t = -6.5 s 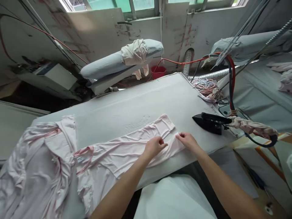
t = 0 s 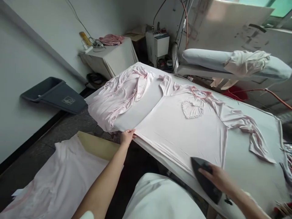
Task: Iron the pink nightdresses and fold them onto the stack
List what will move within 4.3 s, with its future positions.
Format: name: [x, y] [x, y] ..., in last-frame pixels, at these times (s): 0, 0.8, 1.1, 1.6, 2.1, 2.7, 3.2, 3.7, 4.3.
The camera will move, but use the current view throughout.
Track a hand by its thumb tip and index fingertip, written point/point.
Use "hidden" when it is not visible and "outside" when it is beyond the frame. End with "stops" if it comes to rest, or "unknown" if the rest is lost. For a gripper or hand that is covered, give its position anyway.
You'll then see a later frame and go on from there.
black steam iron: [206, 178] [224, 165] [270, 189] stops
pink nightdress with heart: [185, 125] [180, 124] [180, 125] [159, 157] [162, 137] [172, 133] [236, 159] [184, 144] [172, 140]
left hand: [134, 127]/[135, 128] [151, 115]/[148, 115] [153, 110]/[151, 113] [109, 151]/[104, 155] [151, 113]/[155, 111] [183, 113]/[181, 114] unknown
right hand: [202, 168]/[207, 171] [233, 148]/[231, 156] [223, 157]/[227, 159] unknown

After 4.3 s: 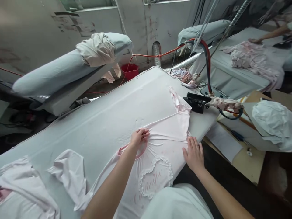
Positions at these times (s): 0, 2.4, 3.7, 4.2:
black steam iron: [197, 102] [197, 102] [193, 111] [177, 142]
pink nightdress with heart: [153, 167] [155, 155] [157, 163] [155, 168]
left hand: [144, 130]/[145, 131] [141, 141]/[148, 138] [148, 133]/[143, 131] [144, 128]/[143, 131]
right hand: [180, 149]/[183, 140] [151, 141]/[151, 131] [185, 120]/[189, 119] [166, 139]/[170, 139]

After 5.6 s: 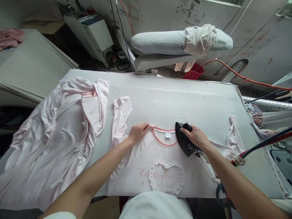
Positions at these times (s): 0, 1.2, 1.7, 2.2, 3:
black steam iron: [186, 139] [177, 118] [183, 106] [183, 106] [188, 111]
pink nightdress with heart: [162, 167] [169, 168] [164, 167] [162, 163] [168, 166]
left hand: [149, 126]/[149, 127] [155, 143]/[156, 143] [164, 146]/[163, 148] [134, 155]/[124, 145] [152, 129]/[151, 121]
right hand: [183, 127]/[187, 132] [168, 109]/[175, 112] unknown

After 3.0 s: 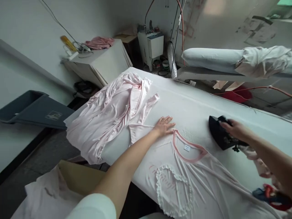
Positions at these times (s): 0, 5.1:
black steam iron: [223, 133] outside
pink nightdress with heart: [178, 179] [149, 153]
right hand: [220, 127]/[223, 128] outside

